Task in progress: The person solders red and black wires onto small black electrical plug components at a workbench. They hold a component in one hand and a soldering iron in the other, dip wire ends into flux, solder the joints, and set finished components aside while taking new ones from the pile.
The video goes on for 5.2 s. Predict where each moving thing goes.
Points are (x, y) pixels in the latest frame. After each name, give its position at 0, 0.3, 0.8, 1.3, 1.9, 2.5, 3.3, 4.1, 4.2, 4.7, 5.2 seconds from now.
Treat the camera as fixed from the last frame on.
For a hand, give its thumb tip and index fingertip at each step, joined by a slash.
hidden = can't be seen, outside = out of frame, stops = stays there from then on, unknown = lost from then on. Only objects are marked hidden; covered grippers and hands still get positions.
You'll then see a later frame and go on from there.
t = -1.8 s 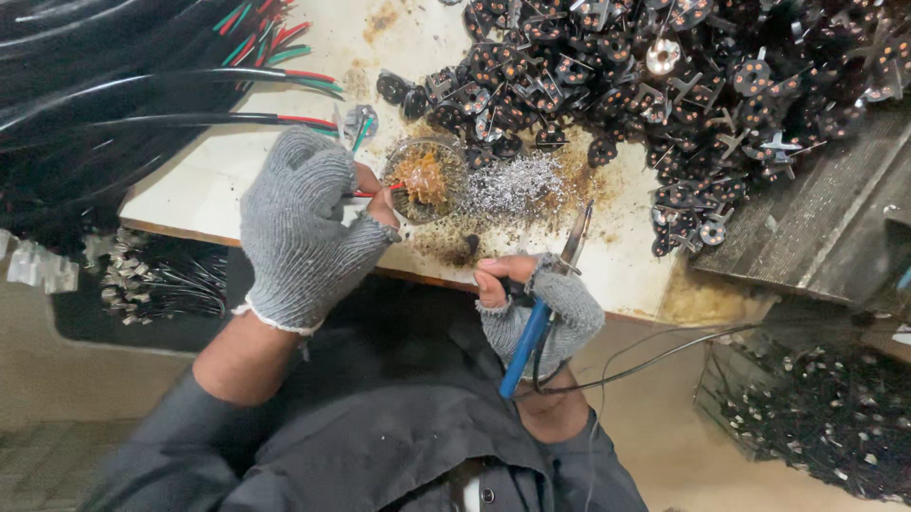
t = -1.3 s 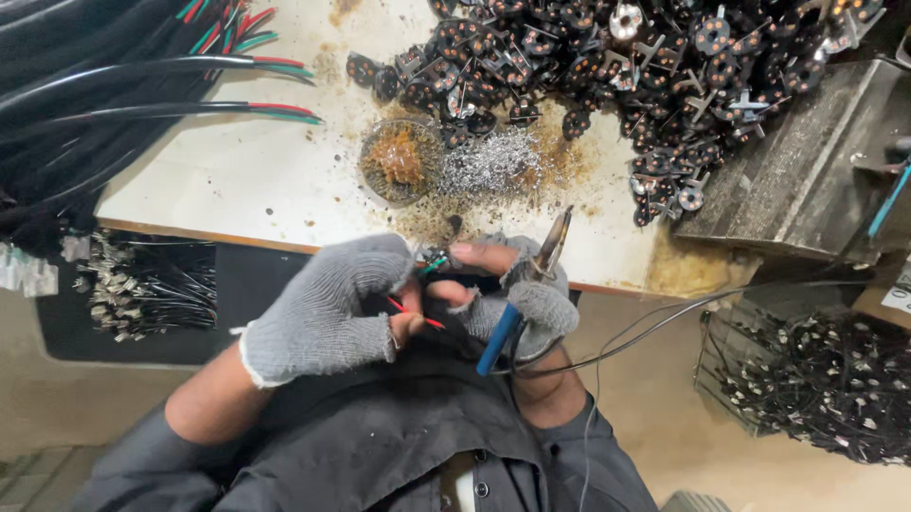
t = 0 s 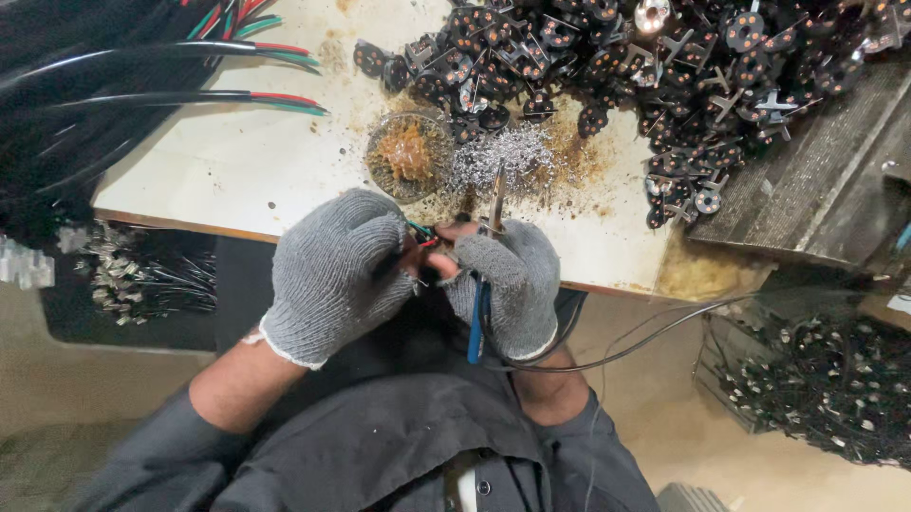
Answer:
blue-handled soldering iron: (484, 270) (483, 284) (498, 327) (494, 322) (505, 318) (495, 314) (541, 284) (542, 286) (556, 286) (571, 292) (565, 285)
black cable with red and green wires: (410, 239) (411, 252) (413, 238) (409, 230) (410, 230) (413, 223) (408, 224) (413, 234) (412, 236) (426, 248) (415, 248)
small black plug component: (592, 119) (592, 119) (592, 119) (592, 119) (592, 119) (592, 119) (592, 119) (504, 226) (504, 228) (523, 239) (510, 252)
left hand: (416, 258)/(398, 242) (415, 267)/(398, 261) (419, 257)/(402, 247) (417, 253)/(398, 238) (416, 251)/(396, 240) (416, 247)/(399, 232) (414, 244)/(395, 236) (418, 253)/(396, 249) (417, 254)/(397, 252) (430, 261)/(414, 256) (419, 263)/(403, 257)
right hand: (428, 257)/(445, 234) (428, 278)/(447, 249) (465, 306)/(467, 290) (463, 304)/(462, 285) (472, 300)/(472, 279) (466, 298)/(466, 278) (506, 290)/(530, 248) (504, 246)/(520, 247) (503, 248)/(524, 247) (516, 255)/(539, 251) (494, 271)/(549, 247)

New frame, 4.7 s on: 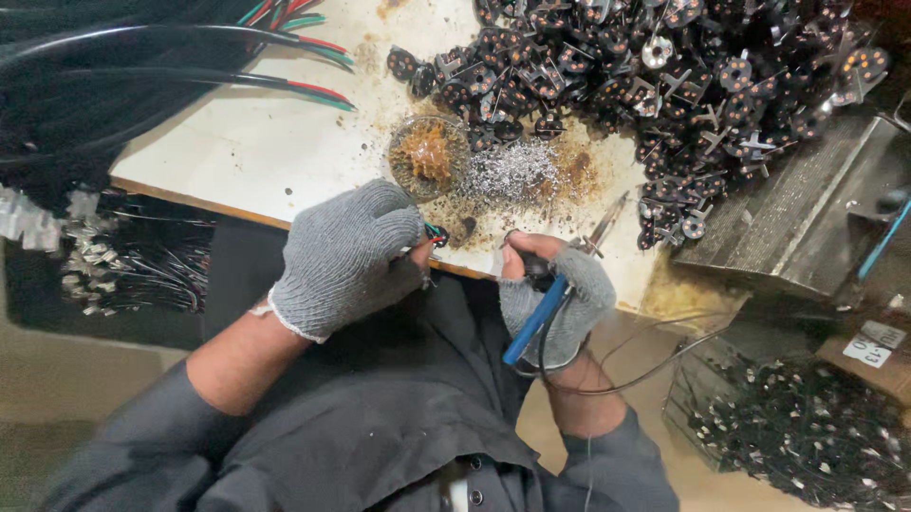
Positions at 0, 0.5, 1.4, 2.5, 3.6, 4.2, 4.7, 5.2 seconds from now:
blue-handled soldering iron: (561, 284) (554, 279) (458, 269) (509, 266) (566, 292) (553, 276) (551, 311) (546, 272)
black cable with red and green wires: (275, 82) (275, 82) (275, 82) (275, 82) (426, 279) (442, 274) (431, 289) (430, 265)
small black plug component: (514, 240) (500, 252) (458, 215) hidden (463, 224) stops
left hand: (427, 246)/(412, 239) (416, 247)/(401, 239) (412, 243)/(395, 232) (468, 203)/(512, 143) (404, 301)/(386, 288) (436, 285)/(426, 267) (436, 298)/(428, 294) (443, 267)/(440, 252)
right hand: (510, 247)/(533, 243) (487, 263)/(542, 242) (445, 255)/(427, 239) (477, 259)/(480, 237) (487, 271)/(535, 259) (473, 282)/(499, 265) (483, 289)/(479, 288) (460, 260)/(481, 256)

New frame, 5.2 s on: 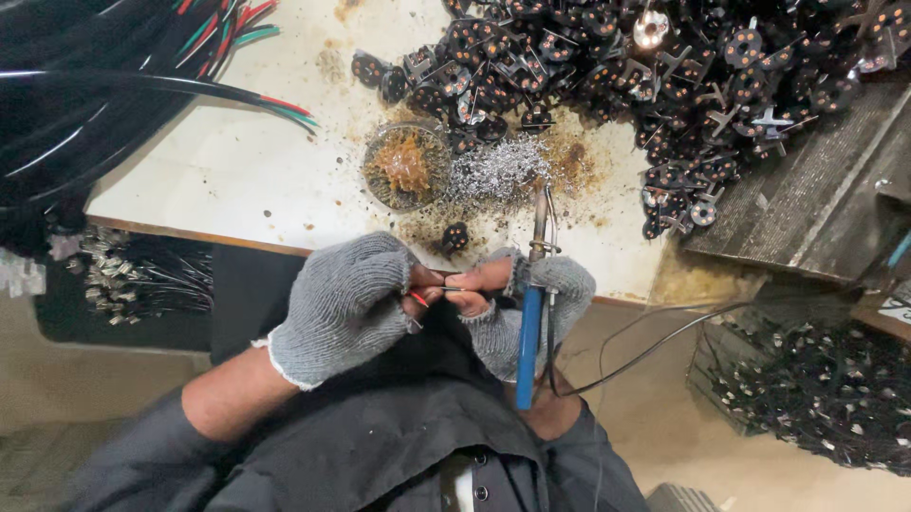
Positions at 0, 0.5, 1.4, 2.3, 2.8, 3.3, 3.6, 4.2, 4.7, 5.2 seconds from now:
blue-handled soldering iron: (535, 294) (523, 311) (504, 268) (515, 311) (501, 330) (488, 330) (484, 337) stops
black cable with red and green wires: (420, 292) (415, 317) (329, 184) (417, 273) (419, 276) (425, 260) (422, 270) (421, 273) (423, 263) (419, 271)
small black plug component: (454, 236) (454, 236) (451, 234) (435, 249) stops
left hand: (429, 301)/(424, 287) (421, 321)/(413, 309) (375, 194)/(348, 193) (415, 295)/(410, 272) (419, 288)/(408, 270) (418, 274)/(403, 262) (419, 278)/(404, 268) (421, 275)/(403, 269) (422, 269)/(405, 262) (422, 274)/(401, 269)
right hand: (448, 288)/(469, 280) (446, 315)/(479, 291) (457, 250)/(467, 252) (474, 349)/(486, 294) (464, 344)/(475, 299) (456, 329)/(460, 304) (451, 340)/(454, 312) (457, 329)/(459, 324) (460, 332)/(455, 313) (452, 336)/(452, 316)

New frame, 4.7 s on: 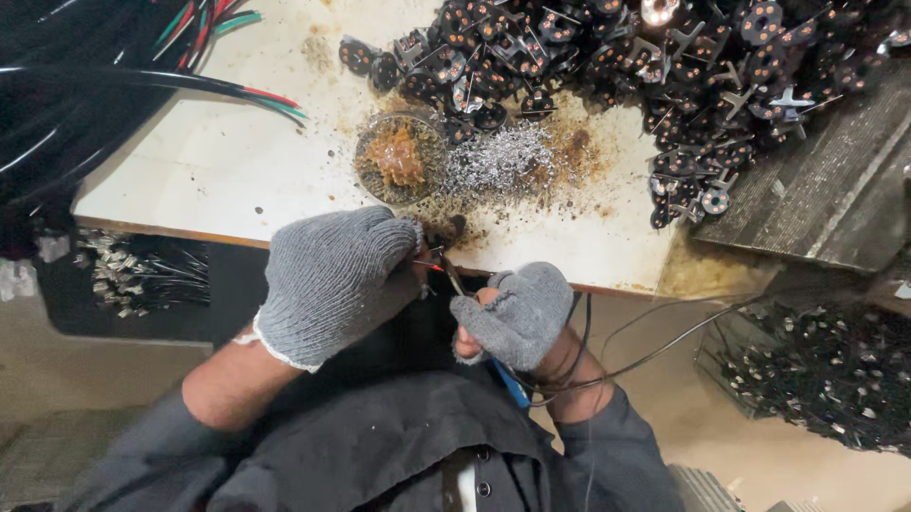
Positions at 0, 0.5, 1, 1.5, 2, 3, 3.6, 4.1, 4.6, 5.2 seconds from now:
blue-handled soldering iron: (484, 330) (485, 337) (490, 339) (494, 349) (487, 352) (512, 293) (509, 316) (553, 309) (524, 303) (532, 307)
black cable with red and green wires: (420, 260) (417, 266) (416, 262) (418, 280) (411, 280) (419, 270) (399, 308) (405, 289) (421, 286) (415, 303)
small black plug component: (434, 240) (434, 240) (434, 240) (435, 255) (433, 255) (431, 245) (434, 272) (434, 240) stops
left hand: (420, 265)/(402, 258) (420, 271)/(398, 266) (423, 271)/(397, 263) (420, 292)/(409, 286) (417, 288)/(405, 281) (418, 274)/(397, 264) (415, 317)/(413, 286) (421, 307)/(407, 288) (420, 301)/(415, 288) (431, 319)/(408, 303)
right hand: (461, 328)/(456, 309) (453, 332)/(452, 312) (463, 328)/(464, 310) (464, 329)/(473, 309) (457, 330)/(462, 321) (451, 278)/(459, 263) (433, 293)/(439, 291) (468, 290)/(474, 282) (446, 293)/(504, 278) (455, 315)/(525, 281)

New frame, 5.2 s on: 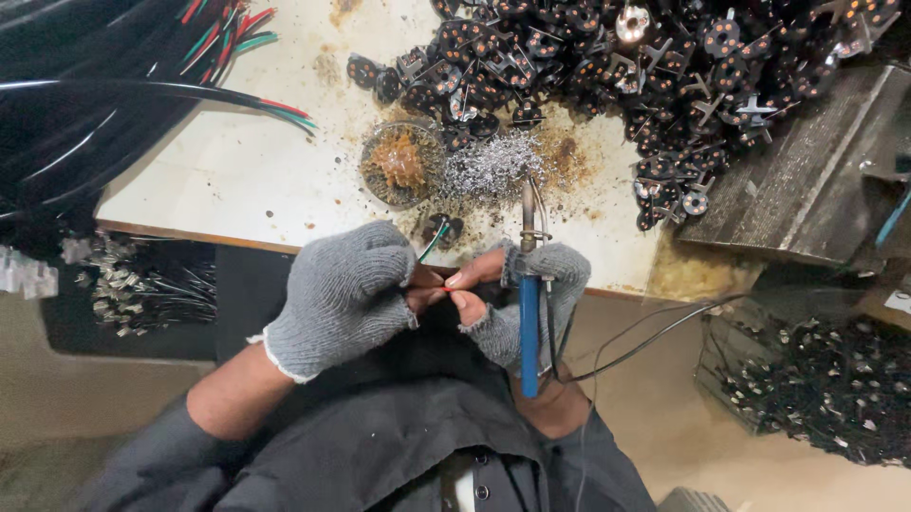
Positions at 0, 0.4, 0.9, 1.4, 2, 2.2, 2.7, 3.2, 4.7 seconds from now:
blue-handled soldering iron: (530, 286) (571, 261) (544, 244) (525, 279) (485, 297) (483, 276) (484, 275) (485, 288) (496, 298)
black cable with red and green wires: (419, 284) (320, 195) (334, 153) (371, 280) (422, 294) (406, 247) (416, 247) (417, 256) (422, 261)
small black plug component: (440, 229) (316, 108) (346, 77) (363, 200) (439, 292) (426, 247) (431, 248) (434, 257) (435, 262)
left hand: (434, 300)/(412, 284) (360, 194)/(334, 202) (370, 164)/(346, 155) (366, 287)/(344, 283) (416, 345)/(396, 322) (407, 291)/(400, 263) (415, 278)/(399, 254) (423, 272)/(403, 270) (423, 274)/(408, 272)
right hand: (457, 296)/(522, 261) (502, 245)/(576, 244) (483, 225)/(536, 220) (453, 260)/(476, 250) (437, 292)/(445, 273) (429, 257)/(439, 237) (434, 265)/(438, 240) (435, 273)/(438, 251) (445, 310)/(470, 276)

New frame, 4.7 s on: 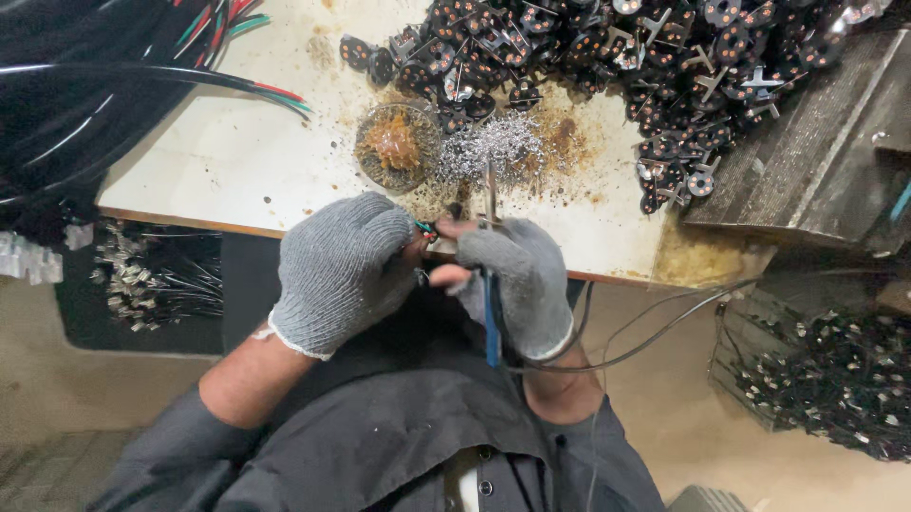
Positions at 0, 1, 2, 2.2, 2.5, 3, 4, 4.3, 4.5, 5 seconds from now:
blue-handled soldering iron: (491, 267) (488, 306) (493, 307) (492, 306) (493, 298) (504, 279) (529, 226) (538, 241) (523, 252) (527, 244)
black cable with red and green wires: (417, 232) (413, 214) (413, 217) (413, 217) (415, 210) (411, 218) (412, 229) (419, 233) stops
small black plug component: (430, 232) (423, 211) (424, 212) (424, 214) (425, 207) (422, 218) (421, 228) (430, 232) stops
right hand: (440, 280)/(464, 245) (465, 297)/(457, 276) (462, 293)/(459, 273) (462, 290)/(459, 270) (461, 284)/(461, 266) (464, 271)/(483, 255) (477, 219)/(511, 178) (479, 234)/(489, 221) (477, 237)/(480, 224) (485, 219)/(489, 209)

